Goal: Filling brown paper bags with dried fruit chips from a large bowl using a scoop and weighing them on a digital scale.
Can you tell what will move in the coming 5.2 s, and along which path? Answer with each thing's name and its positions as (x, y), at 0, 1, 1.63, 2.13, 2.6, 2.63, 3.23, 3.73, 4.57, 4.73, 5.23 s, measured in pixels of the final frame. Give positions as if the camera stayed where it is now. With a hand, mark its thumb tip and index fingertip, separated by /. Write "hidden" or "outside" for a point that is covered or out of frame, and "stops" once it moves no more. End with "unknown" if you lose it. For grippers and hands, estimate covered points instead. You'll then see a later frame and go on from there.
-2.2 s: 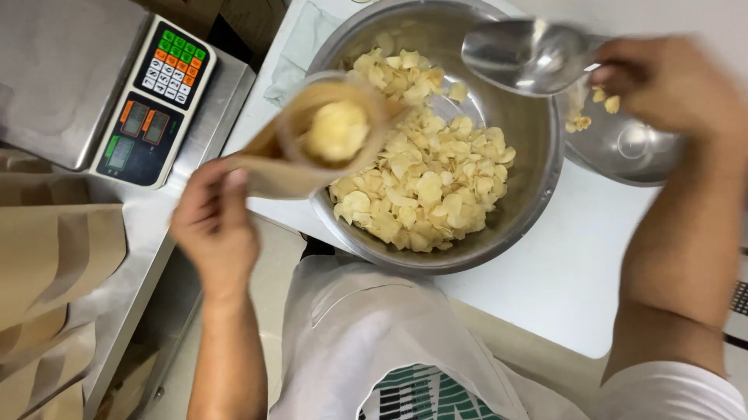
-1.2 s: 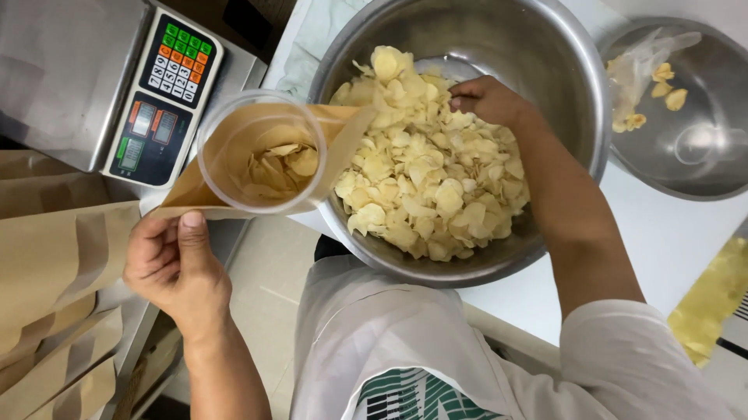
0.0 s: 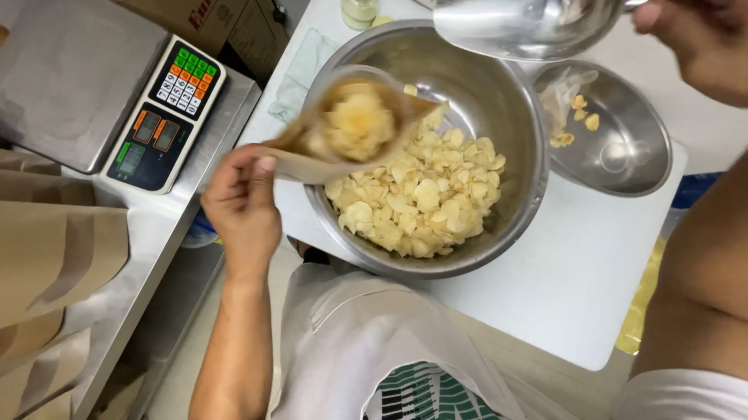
metal scoop: (526, 26) (387, 132) (514, 100) (519, 65) (591, 34) (586, 34) (377, 17) (570, 28) (461, 51) (478, 57) (520, 123)
clear plastic cup funnel: (354, 117) (265, 144) (393, 107) (438, 82) (438, 97) (439, 98) (397, 115) (460, 47) (402, 40) (415, 48) (470, 114)
brown paper bag: (339, 140) (263, 152) (362, 127) (391, 118) (399, 117) (399, 116) (352, 121) (332, 105) (328, 110) (332, 120) (12, 1)
left hand: (276, 156)/(278, 149) (203, 179)/(188, 169) (301, 120)/(307, 114) (349, 98)/(355, 90) (344, 95)/(353, 88) (343, 96)/(352, 88) (299, 96)/(310, 90) (255, 91)/(264, 88) (255, 109)/(265, 97) (252, 113)/(260, 102) outside
right hand: (620, 13)/(622, 22) (408, 134)/(403, 131) (586, 114)/(573, 98) (608, 53)/(607, 54) (628, 62)/(654, 55) (628, 62)/(654, 55) (416, 88)/(408, 77) (501, 51)/(509, 77) (427, 68)/(425, 100) (436, 76)/(432, 110) (484, 139)/(483, 149)

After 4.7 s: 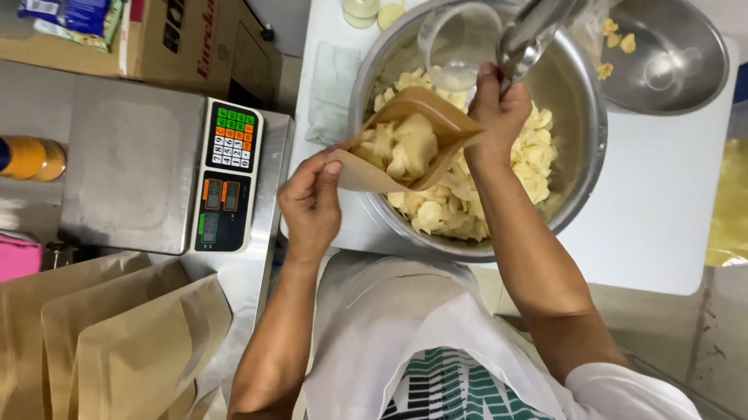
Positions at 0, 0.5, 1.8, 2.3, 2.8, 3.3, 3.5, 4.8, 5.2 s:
metal scoop: (534, 35) (581, 84) (604, 133) (602, 103) (486, 136) hidden hidden hidden hidden
clear plastic cup funnel: (460, 44) (521, 89) (554, 135) (543, 132) (445, 151) (343, 274) (321, 318) (345, 342) (373, 297)
brown paper bag: (403, 145) (114, 135) (71, 190) (140, 246) outside outside outside outside hidden
left hand: (335, 165)/(337, 152) (47, 200)/(75, 202) outside (50, 321)/(91, 305) outside outside outside outside outside
right hand: (489, 66)/(494, 101) (542, 109)/(545, 120) (573, 148)/(580, 173) (564, 139)/(566, 151) (473, 153)/(477, 160) (415, 302)/(390, 278) (366, 327)/(385, 331) (381, 348)/(389, 356) (412, 300)/(421, 312)

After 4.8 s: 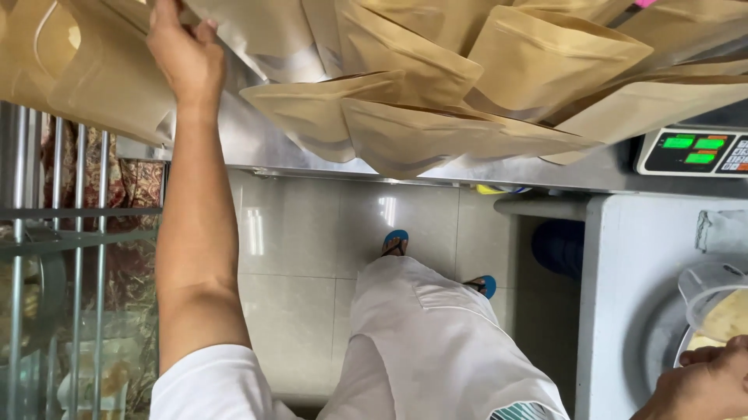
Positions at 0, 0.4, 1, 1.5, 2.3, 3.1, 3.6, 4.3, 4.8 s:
clear plastic cup funnel: (715, 301) (716, 316) outside outside outside outside outside outside outside
brown paper bag: (257, 35) (181, 38) (543, 300) outside outside outside outside outside outside
left hand: (203, 24)/outside (101, 22)/(95, 10) unknown
right hand: (742, 342)/(721, 349) (740, 359)/(723, 368) outside outside outside outside outside outside/(747, 398) outside

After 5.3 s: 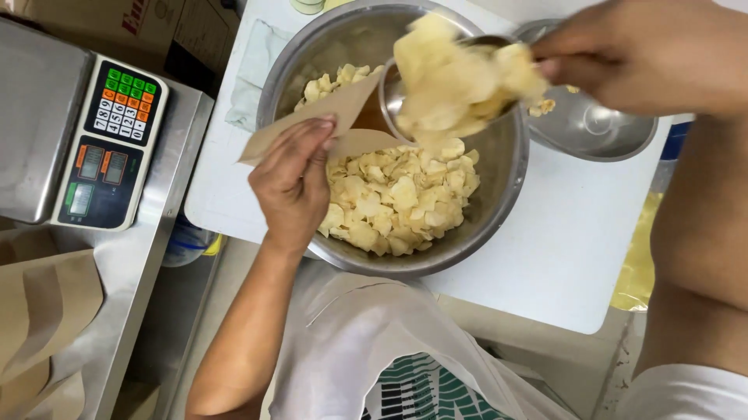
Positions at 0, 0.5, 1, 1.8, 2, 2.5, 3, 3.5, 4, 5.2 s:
metal scoop: (453, 87) (480, 69) (393, 99) (424, 95) (475, 58) (499, 53) (477, 175) (464, 143) (408, 125) (481, 113)
clear plastic cup funnel: (403, 103) (335, 69) (259, 95) (273, 72) (336, 83) (348, 94) (321, 77) (304, 62) (300, 62) (307, 83)
brown paper bag: (333, 126) (314, 119) (253, 130) (258, 121) (308, 127) (321, 141) (303, 122) (293, 108) (288, 111) (287, 135)
left hand: (333, 141)/(333, 128) (258, 141)/(255, 133) (190, 177)/(176, 174) (199, 161)/(192, 147) (258, 148)/(251, 131) (268, 157)/(266, 145) (247, 145)/(241, 137) (233, 136)/(222, 128) (230, 137)/(221, 131) (230, 158)/(225, 152)
right hand: (544, 68)/(527, 71) (550, 86)/(533, 78) (424, 108)/(414, 103) (492, 101)/(477, 93) (559, 44)/(537, 35) (592, 53)/(571, 47) (501, 178)/(500, 186) (489, 168)/(484, 163) (418, 139)/(409, 137) (501, 140)/(502, 133)

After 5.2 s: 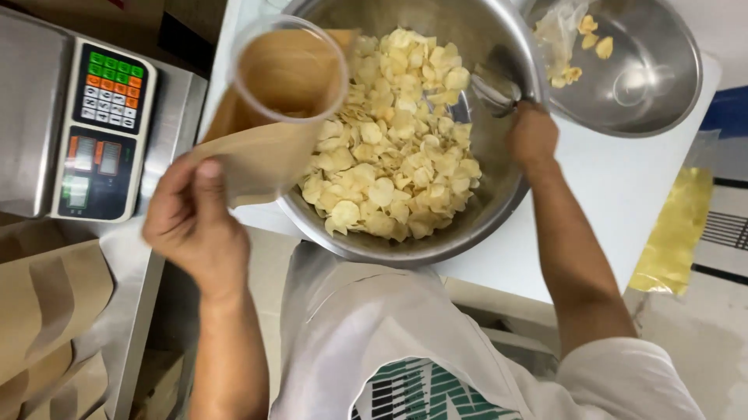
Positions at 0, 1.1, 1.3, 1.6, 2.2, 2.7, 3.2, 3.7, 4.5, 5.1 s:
metal scoop: (496, 86) (423, 75) (479, 50) (434, 68) (533, 13) (484, 121) (442, 113) (417, 123) (462, 99) (478, 31)
clear plastic cup funnel: (290, 70) (266, 83) (297, 81) (390, 116) (321, 90) (246, 117) (233, 116) (241, 117) (290, 101) (331, 70)
brown paper bag: (271, 131) (263, 135) (296, 121) (367, 114) (321, 103) (220, 143) (208, 154) (225, 156) (280, 131) (337, 103)
left hand: (209, 159)/(203, 153) (187, 174)/(185, 166) (218, 169)/(213, 159) (307, 168)/(306, 151) (229, 173)/(227, 165) (160, 201)/(158, 204) (148, 197)/(153, 207) (152, 202)/(137, 203) (195, 173)/(194, 163) (254, 162)/(254, 150)
right hand: (517, 116)/(519, 109) (511, 93)/(485, 75) (597, 66)/(557, 40) (526, 24)/(511, 49) (622, 27)/(597, 11) (514, 127)/(516, 132) (477, 113)/(477, 120) (449, 129)/(436, 129) (535, 105)/(516, 99) outside

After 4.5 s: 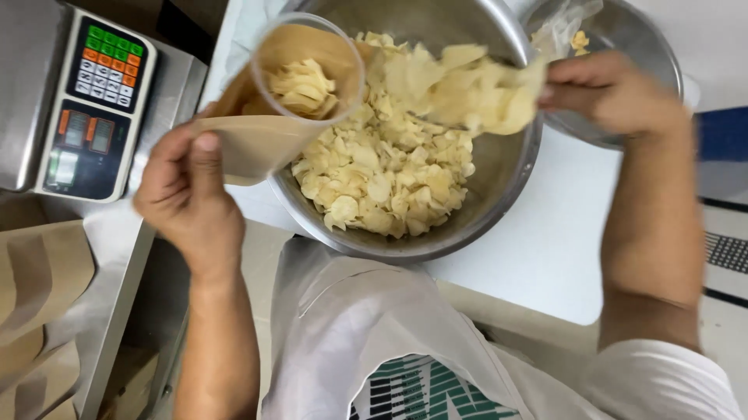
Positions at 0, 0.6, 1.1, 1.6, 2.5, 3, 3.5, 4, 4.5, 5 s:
metal scoop: (467, 91) (493, 17) (485, 22) (465, 22) (475, 3) (461, 115) (462, 116) (389, 112) (518, 123) (505, 62)
clear plastic cup funnel: (307, 70) (352, 40) (381, 99) (364, 57) (392, 59) (406, 147) (403, 145) (352, 155) (465, 146) (458, 140)
brown paper bag: (278, 123) (337, 98) (365, 97) (322, 111) (125, 59) outside outside stops
left hand: (208, 133)/(206, 124) (266, 129)/(267, 118) (276, 144)/(280, 129) (174, 172)/(181, 160) outside outside outside outside unknown
right hand: (538, 100)/(519, 93) outside (459, 68)/(468, 42) (413, 63)/(404, 62) (408, 83)/(412, 104) (424, 155)/(424, 171) (423, 156)/(423, 167) (373, 154)/(383, 175) (482, 154)/(481, 162) (488, 92)/(496, 99)

